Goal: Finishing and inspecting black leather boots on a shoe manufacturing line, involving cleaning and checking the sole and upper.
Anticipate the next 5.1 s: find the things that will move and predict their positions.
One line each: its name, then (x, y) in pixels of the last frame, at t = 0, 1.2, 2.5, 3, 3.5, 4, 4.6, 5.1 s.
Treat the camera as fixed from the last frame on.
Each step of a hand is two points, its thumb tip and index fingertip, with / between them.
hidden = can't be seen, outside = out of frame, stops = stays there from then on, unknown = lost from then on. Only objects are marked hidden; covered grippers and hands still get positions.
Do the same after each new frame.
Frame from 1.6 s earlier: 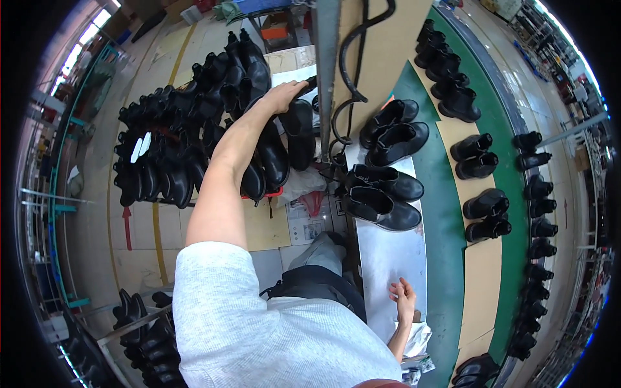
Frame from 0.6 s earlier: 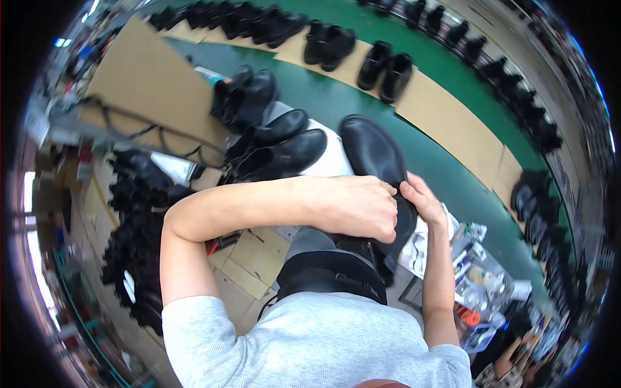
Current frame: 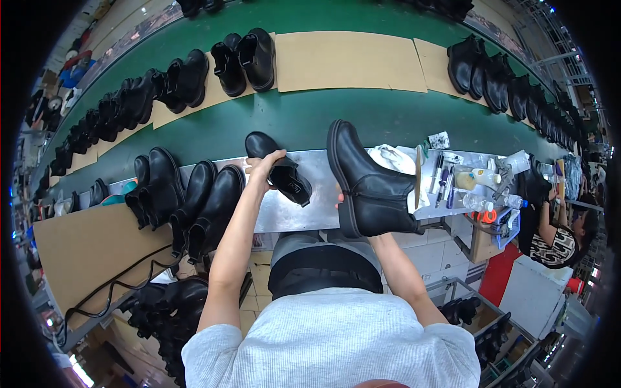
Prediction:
black leather ankle boot: (278, 173) (128, 161) (112, 251) (114, 246) (114, 271) (201, 338) (295, 277) (270, 275)
black leather ankle boot: (369, 189) (329, 183) (324, 180) stops
pointed wooden stick: (418, 177) (418, 177) (418, 177) (418, 177) (418, 177) (383, 191) (308, 220) (284, 230)
left hand: (283, 155)/(263, 159) (101, 171)/(115, 150) (101, 251)/(104, 248) (101, 247)/(104, 246) (100, 263)/(106, 254) (167, 332)/(173, 310) (291, 259)/(260, 217) (256, 252)/(253, 223)
right hand: (364, 185)/(347, 182) (344, 163)/(344, 160) (390, 162)/(404, 146) (397, 198)/(408, 185) (397, 214)/(409, 206) (420, 170)/(426, 162) (299, 260)/(295, 225) (293, 242)/(281, 234)

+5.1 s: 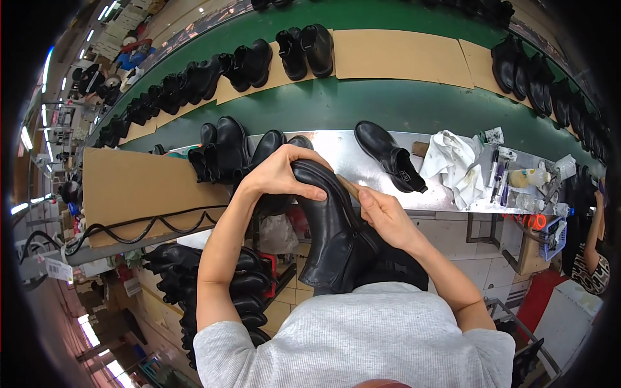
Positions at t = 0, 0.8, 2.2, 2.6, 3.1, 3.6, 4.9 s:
pointed wooden stick: (351, 188) (343, 186) (357, 202) (352, 189) (350, 191) (351, 194) (351, 185)
left hand: (323, 199)/(323, 174) (333, 193)/(330, 175) (336, 194)/(333, 179) (335, 195)/(338, 177) (335, 194)/(334, 179) (337, 196)/(336, 180) (339, 191)/(338, 176)
right hand: (362, 193)/(348, 192) (350, 194)/(354, 201) (364, 211)/(370, 209) (360, 197)/(356, 185) (358, 202)/(361, 197) (357, 204)/(362, 202) (356, 193)/(370, 199)

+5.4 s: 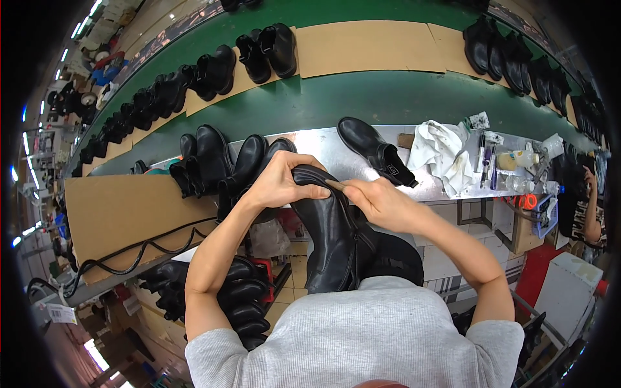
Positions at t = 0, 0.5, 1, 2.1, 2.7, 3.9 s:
black leather ankle boot: (332, 231) (331, 231) (332, 229) (331, 219) (334, 216) (340, 217)
pointed wooden stick: (337, 185) (338, 190) (338, 189) (355, 183) (358, 180) (462, 159)
left hand: (326, 195)/(324, 180) (323, 194)/(322, 180) (323, 194)/(321, 179) (324, 180)/(319, 171) (328, 178)/(326, 168) (331, 182)/(326, 167)
right hand: (347, 192)/(351, 193) (347, 198)/(343, 191) (346, 197)/(359, 199) (348, 189)/(349, 196) (350, 188)/(357, 195) (473, 151)/(478, 145)

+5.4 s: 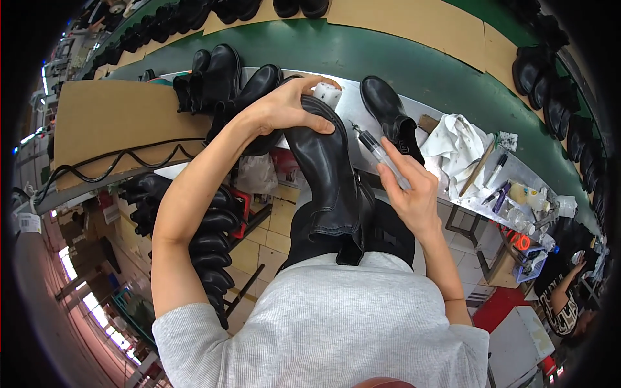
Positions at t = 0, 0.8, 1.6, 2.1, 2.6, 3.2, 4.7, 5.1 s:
black leather ankle boot: (330, 179) (332, 178) (330, 178) (328, 178) (329, 180) (319, 167) (343, 110) (332, 109)
glue syringe with black collar: (378, 153) (371, 150) (382, 165) (387, 123) (359, 121) (453, 154) (480, 172) (480, 172)
stained white sponge block: (327, 94) (334, 93) (334, 93) (370, 70) (326, 80) (466, 109) (490, 150) (490, 150)
left hand: (332, 133)/(341, 93) (336, 132)/(347, 93) (334, 136)/(348, 93) (335, 142)/(341, 66) (331, 140)/(344, 73) (317, 138)/(360, 82) (310, 84)/(300, 76) (337, 142)/(326, 131)
right hand: (382, 168)/(383, 141) (375, 160)/(374, 138) (386, 172)/(388, 153) (365, 156)/(369, 116) (344, 168)/(348, 129) (415, 170)/(433, 167) (528, 215)/(535, 205) (534, 217)/(533, 212)

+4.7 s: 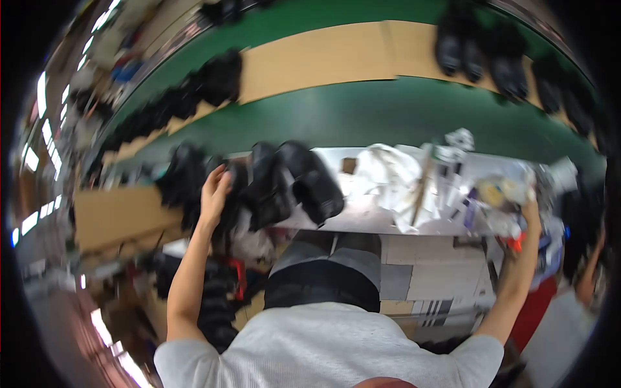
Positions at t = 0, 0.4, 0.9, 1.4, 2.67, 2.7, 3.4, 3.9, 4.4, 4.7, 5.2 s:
black leather ankle boot: (266, 184) (257, 186) (270, 174) (230, 254) (178, 261) stops
black leather ankle boot: (311, 180) (311, 180) (305, 179) (229, 261) (168, 246) stops
black leather ankle boot: hidden hidden hidden (212, 341) (212, 341) (212, 341) (212, 341) (218, 341) (224, 322) (213, 325) (178, 295)
black leather ankle boot: hidden hidden hidden (204, 328) (204, 328) (204, 328) (204, 328) (220, 323) (226, 306) (207, 308) (201, 303)
left hand: (226, 176)/(224, 168) (258, 217)/(253, 209) (279, 195)/(280, 194) (234, 287)/(242, 291) (195, 282)/(192, 277) (197, 283)/(195, 278) (189, 308)/(186, 310) (208, 311)/(208, 321) (208, 311)/(208, 315) (198, 325)/(200, 331) (185, 332)/(178, 326)
right hand: (521, 196)/(525, 181) (527, 196)/(525, 190) (330, 191)/(336, 158) (241, 265)/(225, 249) (180, 260)/(172, 253) (188, 263)/(179, 256) (242, 290)/(246, 284) (240, 284)/(245, 278) (246, 280)/(251, 274) (238, 272)/(243, 265) (184, 236)/(184, 222)

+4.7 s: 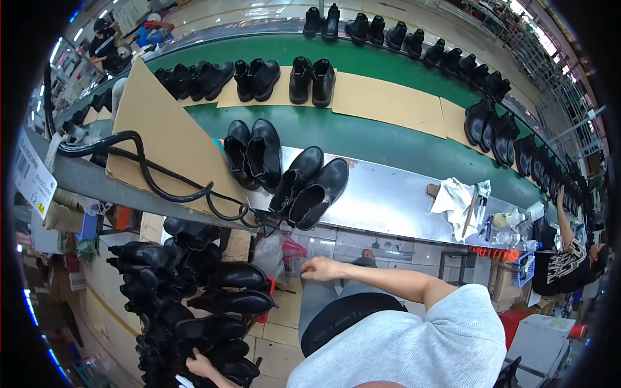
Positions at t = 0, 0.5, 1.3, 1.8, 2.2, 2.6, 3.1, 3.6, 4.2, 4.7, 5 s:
black leather ankle boot: (221, 351) (342, 268) (365, 207) (368, 215) (331, 260) (269, 299) (127, 285) (142, 210) (140, 207) (143, 203) (136, 235)
black leather ankle boot: (212, 329) (380, 276) (392, 211) stops
small white sticker: hidden hidden (366, 195) (348, 192) (327, 233) (264, 269) (117, 167) hidden hidden hidden hidden
left hand: (193, 350)/(193, 358) (333, 333)/(324, 324) (365, 208)/(340, 173) (356, 208)/(338, 181) (329, 251)/(299, 221) (274, 283)/(245, 265) (115, 247)/(126, 238) (133, 187)/(144, 184) (131, 184)/(141, 183) (132, 183)/(142, 183) (125, 208)/(137, 206)
right hand: (303, 279)/(302, 274) (395, 186)/(370, 178) (403, 200)/(399, 197) (383, 198)/(379, 181) (331, 233)/(328, 220) (270, 263)/(270, 260) (119, 166)/(123, 158) (233, 194)/(227, 158) (391, 215)/(399, 196) (396, 229)/(403, 213) (386, 236)/(390, 221)

